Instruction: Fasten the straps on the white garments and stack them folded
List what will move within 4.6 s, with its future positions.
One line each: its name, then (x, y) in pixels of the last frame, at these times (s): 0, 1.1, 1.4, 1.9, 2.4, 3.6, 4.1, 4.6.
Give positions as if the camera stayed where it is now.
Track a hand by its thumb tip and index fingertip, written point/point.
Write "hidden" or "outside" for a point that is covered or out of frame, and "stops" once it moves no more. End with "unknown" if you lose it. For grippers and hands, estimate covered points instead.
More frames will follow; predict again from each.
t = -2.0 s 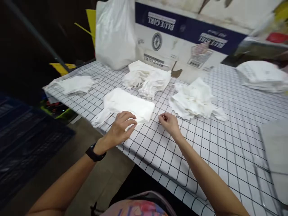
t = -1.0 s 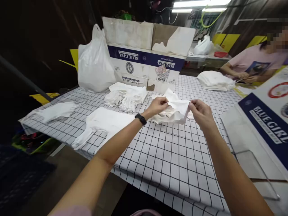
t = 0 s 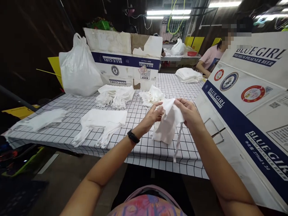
white strappy crop top: (168, 120) (167, 124) (166, 123) (179, 123) (167, 111) (161, 82) (183, 100) (172, 136)
left hand: (166, 108)/(164, 103) (176, 114)/(170, 118) (174, 115)/(170, 110) (150, 121)/(145, 119) (131, 101)/(130, 103) (109, 57)/(110, 51) (106, 69)/(109, 62) (129, 111)/(129, 104)
right hand: (174, 99)/(173, 103) (171, 102)/(161, 108) (167, 109)/(172, 117) unknown

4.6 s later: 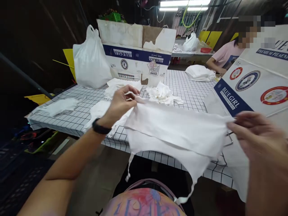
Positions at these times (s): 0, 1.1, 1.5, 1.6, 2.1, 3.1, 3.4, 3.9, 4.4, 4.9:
white strappy crop top: (177, 132) (165, 120) (165, 121) (165, 119) (167, 121) (168, 121) (168, 120) stops
left hand: (137, 103)/(138, 97) (148, 111)/(150, 108) (180, 134)/(183, 131) (186, 139)/(187, 133) (188, 144)/(186, 134) (186, 138)/(187, 132) (182, 132)/(186, 130) (173, 126)/(174, 125) (174, 124)/(174, 126) (174, 124)/(173, 127)
right hand: (217, 123)/(225, 115) (184, 115)/(185, 112) (187, 140)/(187, 145) (185, 152)/(184, 158) (184, 164)/(179, 169) (195, 171)/(189, 157) (191, 161)/(185, 152) (183, 138)/(180, 138) (178, 126)/(175, 129) (175, 124)/(176, 129)

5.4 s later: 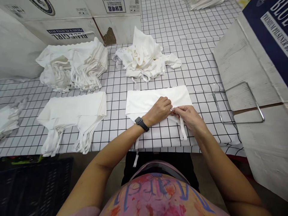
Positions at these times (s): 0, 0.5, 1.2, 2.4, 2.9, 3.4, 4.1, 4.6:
white strappy crop top: (159, 104) (158, 104) (158, 104) (157, 113) (154, 120) (154, 117) (158, 107) (158, 105)
left hand: (172, 107)/(169, 112) (172, 106)/(168, 112) (171, 106)/(168, 112) (144, 139)/(142, 131) (144, 138)/(143, 131) (136, 124)/(137, 123) (143, 109)/(145, 110) (145, 108)/(145, 110)
right hand: (172, 110)/(179, 117) (173, 110)/(178, 117) (175, 116)/(175, 121) (138, 175)/(139, 177) (156, 203)/(150, 194) (147, 171)/(145, 166) (146, 122)/(147, 124) (146, 112)/(148, 116)

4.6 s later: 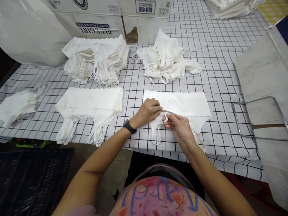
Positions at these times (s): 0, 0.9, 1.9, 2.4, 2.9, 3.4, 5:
white strappy crop top: (177, 107) (175, 108) (175, 107) (175, 107) (175, 107) (178, 108) (184, 103)
left hand: (161, 109)/(161, 111) (162, 109)/(159, 113) (161, 109)/(158, 116) (161, 110)/(158, 116) (159, 110)/(159, 114) (159, 128)/(163, 120) (150, 89)/(144, 90)
right hand: (165, 113)/(165, 117) (164, 110)/(165, 113) (163, 113)/(164, 116) (159, 113)/(164, 119) (157, 134)/(158, 139) (199, 147)/(194, 142) (229, 90)/(232, 89)

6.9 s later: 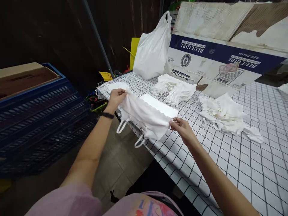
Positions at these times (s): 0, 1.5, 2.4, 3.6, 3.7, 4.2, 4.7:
white strappy crop top: (145, 117) (157, 111) (158, 110) (154, 107) stops
white strappy crop top: hidden hidden hidden (228, 119) (231, 119) (274, 126) outside
left hand: (128, 95)/(127, 94) (146, 96)/(145, 94) (150, 106)/(148, 101) (222, 125)/(228, 123) (224, 123)/(229, 121) (272, 114)/(268, 117) outside/(278, 154)
right hand: (168, 122)/(170, 123) (176, 112)/(176, 114) (174, 114)/(175, 116) (236, 121)/(230, 116) (238, 121)/(232, 118) outside outside

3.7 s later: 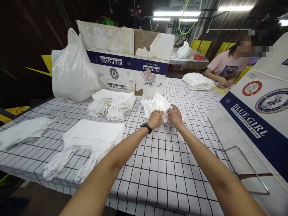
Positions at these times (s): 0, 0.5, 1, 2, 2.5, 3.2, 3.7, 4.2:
white strappy crop top: (165, 113) (176, 115) (192, 172) (169, 168) (162, 165) (176, 163) (180, 170) (184, 174)
left hand: (162, 119)/(164, 115) (172, 106)/(172, 109) (189, 151)/(174, 147) (153, 197)/(151, 197) (152, 152)/(153, 147) (157, 148)/(152, 146) (156, 147)/(149, 141) (156, 149)/(147, 140)
right hand: (169, 113)/(166, 112) (187, 109)/(187, 110) (219, 137)/(213, 136) (200, 189)/(199, 187) (180, 150)/(180, 150) (202, 151)/(201, 152) (216, 157)/(213, 157) (225, 162)/(221, 161)

